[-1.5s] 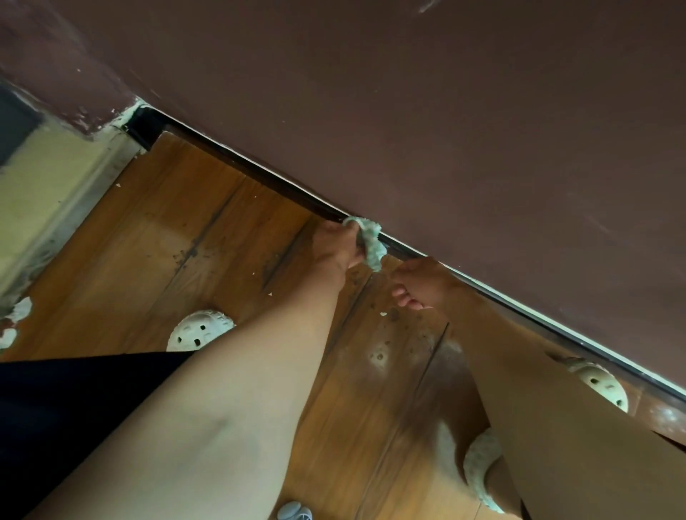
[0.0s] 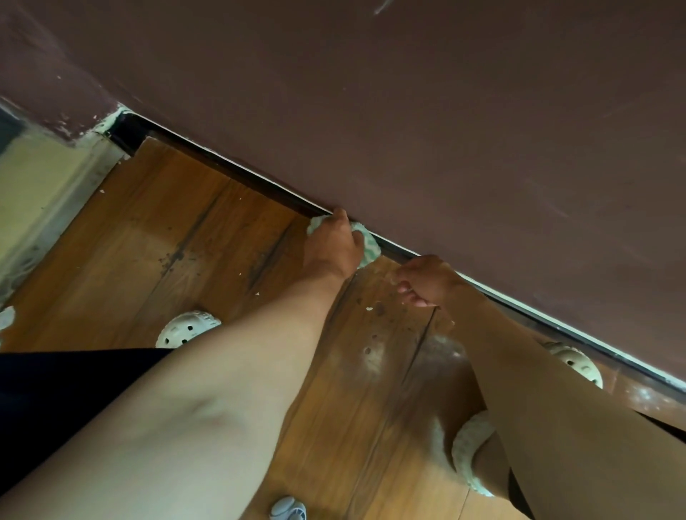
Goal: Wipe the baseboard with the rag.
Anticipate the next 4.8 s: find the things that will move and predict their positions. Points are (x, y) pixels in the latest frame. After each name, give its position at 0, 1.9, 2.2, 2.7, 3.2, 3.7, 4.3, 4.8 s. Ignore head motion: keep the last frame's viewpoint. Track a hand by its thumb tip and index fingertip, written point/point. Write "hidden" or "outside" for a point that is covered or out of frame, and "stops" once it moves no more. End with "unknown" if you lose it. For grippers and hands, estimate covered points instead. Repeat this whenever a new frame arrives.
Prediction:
light green rag: (360, 240) (348, 235) (392, 259) (386, 263) (400, 273) (394, 267) (409, 281) (393, 272)
left hand: (356, 225)/(343, 217) (331, 224)/(326, 227) (375, 249)/(382, 247) (360, 250)/(375, 250) (379, 261)/(397, 262) (381, 259)/(395, 262) (391, 272)/(411, 276) (371, 259)/(390, 264)
right hand: (400, 275)/(397, 279) (387, 286)/(387, 287) (402, 280)/(400, 282) (416, 280)/(413, 285) (422, 291)/(417, 291) (424, 292)/(418, 293) (426, 301)/(420, 301) (426, 302)/(421, 304)

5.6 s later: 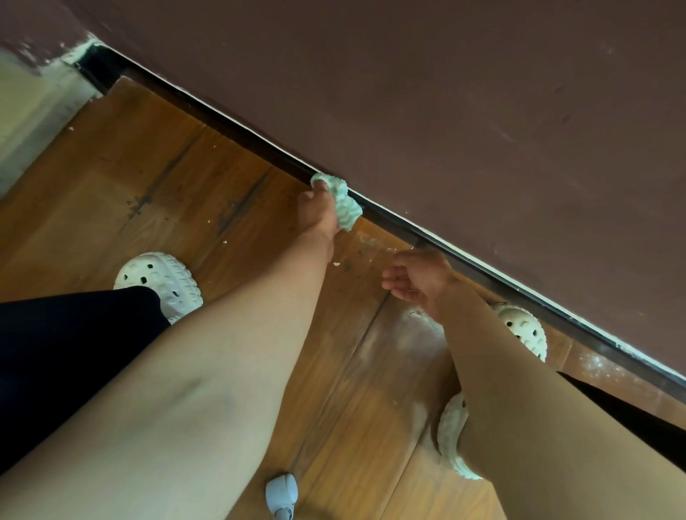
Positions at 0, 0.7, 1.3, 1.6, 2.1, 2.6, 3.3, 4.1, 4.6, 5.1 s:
light green rag: (341, 201) (367, 212) (384, 228) (363, 208) (382, 220) (383, 228) (379, 223) (405, 245) (410, 266) (414, 267)
left hand: (320, 180)/(326, 191) (357, 194)/(348, 206) (377, 215)/(368, 220) (350, 190)/(342, 202) (370, 205)/(363, 211) (369, 208)/(375, 218) (371, 210)/(366, 212) (412, 253)/(400, 248) (399, 287)/(398, 277) (413, 296)/(412, 282)
right hand: (399, 258)/(392, 258) (399, 252)/(391, 253) (403, 258)/(397, 259) (408, 265)/(402, 266) (422, 274)/(417, 276) (419, 278)/(414, 280) (430, 284)/(425, 285) (422, 283)/(416, 284) stops

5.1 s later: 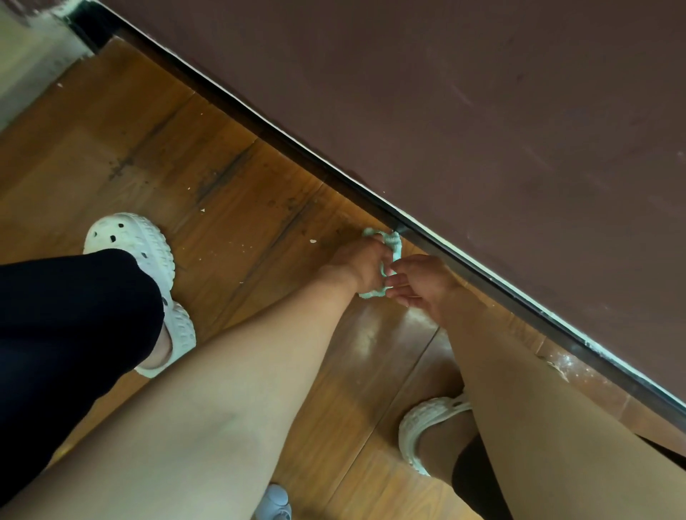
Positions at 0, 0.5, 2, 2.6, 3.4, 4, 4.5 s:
light green rag: (390, 250) (380, 256) (378, 219) (408, 234) (394, 228) (398, 258) (407, 263)
left hand: (387, 278)/(388, 265) (377, 246)/(367, 233) (381, 210)/(368, 192) (405, 224)/(399, 208) (385, 232)/(394, 228) (396, 280)/(398, 252) (409, 275)/(399, 255)
right hand: (392, 267)/(388, 269) (398, 267)/(395, 268) (432, 258)/(429, 262) (453, 298)/(439, 279) (447, 277)/(441, 280) (449, 299)/(444, 299) (451, 304)/(448, 306)

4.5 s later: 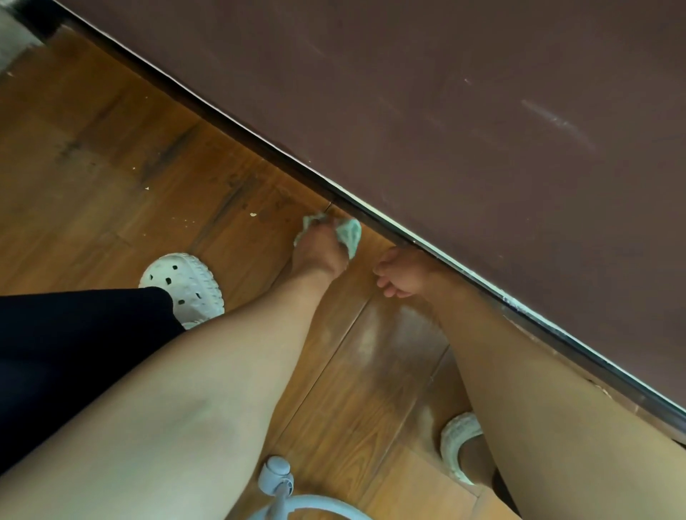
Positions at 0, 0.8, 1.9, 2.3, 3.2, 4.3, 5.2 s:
light green rag: (342, 232) (329, 192) (358, 210) (372, 224) (402, 244) (421, 253) (400, 234)
left hand: (342, 242)/(336, 225) (323, 184)/(313, 186) (357, 196)/(351, 198) (370, 205)/(358, 210) (393, 235)/(399, 234) (411, 240)/(408, 242) (398, 229)/(381, 225)
right hand: (375, 266)/(375, 268) (379, 268)/(377, 269) (396, 264)/(394, 264) (398, 270)/(398, 271) (400, 274)/(396, 276) (423, 289)/(416, 290) (435, 286)/(428, 284)

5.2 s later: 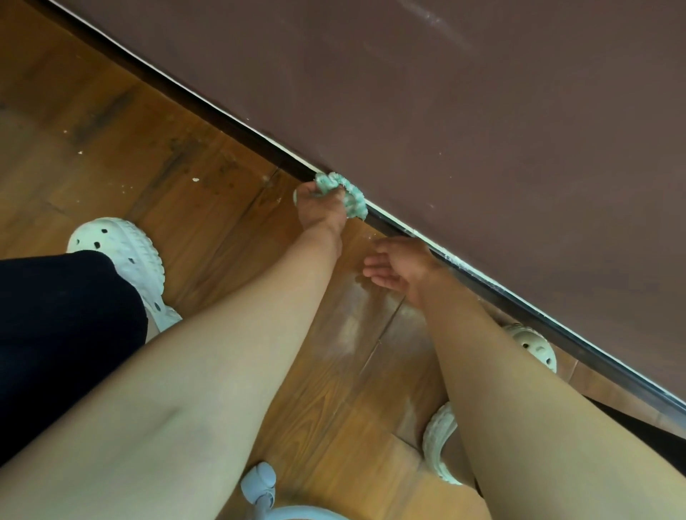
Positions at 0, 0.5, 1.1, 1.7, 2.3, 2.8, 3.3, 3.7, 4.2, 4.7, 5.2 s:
light green rag: (344, 194) (358, 202) (366, 206) (366, 206) (392, 225) (414, 238) (400, 239) (375, 228) (363, 219) (372, 224) (374, 224)
left hand: (341, 189)/(325, 186) (355, 200)/(338, 197) (363, 193)/(341, 197) (363, 199)/(340, 198) (384, 213)/(365, 211) (411, 234)/(390, 225) (391, 237)/(381, 230) (364, 225)/(364, 216) (354, 223)/(357, 215) (358, 229)/(365, 216) (359, 214)/(354, 209)
right hand: (378, 244)/(372, 244) (390, 248)/(383, 249) (421, 249)/(415, 240) (435, 260)/(430, 251) (436, 261)/(424, 266) (422, 263)/(418, 272) (419, 263)/(416, 267) (421, 269)/(416, 272) (428, 279)/(420, 281) (425, 281)/(420, 282) (422, 285)/(418, 288)

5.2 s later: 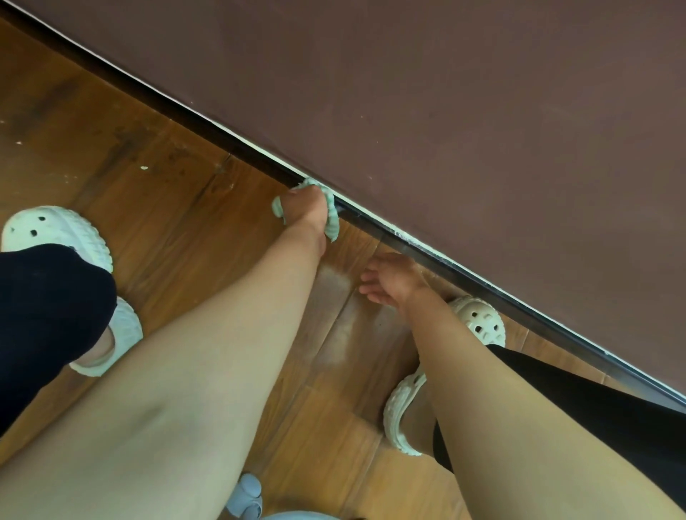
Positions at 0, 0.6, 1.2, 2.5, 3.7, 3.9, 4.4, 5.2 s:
light green rag: (325, 205) (361, 217) (350, 210) (359, 217) (392, 240) (413, 253) (416, 250) (388, 240)
left hand: (308, 194)/(305, 191) (350, 212)/(338, 206) (342, 204)/(328, 193) (350, 198)/(337, 201) (388, 220)/(367, 224) (405, 239)/(403, 238) (416, 248)/(408, 244) (381, 224)/(379, 224)
right hand: (372, 261)/(368, 264) (363, 252)/(358, 255) (368, 225)/(357, 227) (407, 269)/(405, 269) (422, 280)/(418, 281) (421, 290)/(416, 291) (430, 276)/(422, 276) (439, 294)/(432, 294)

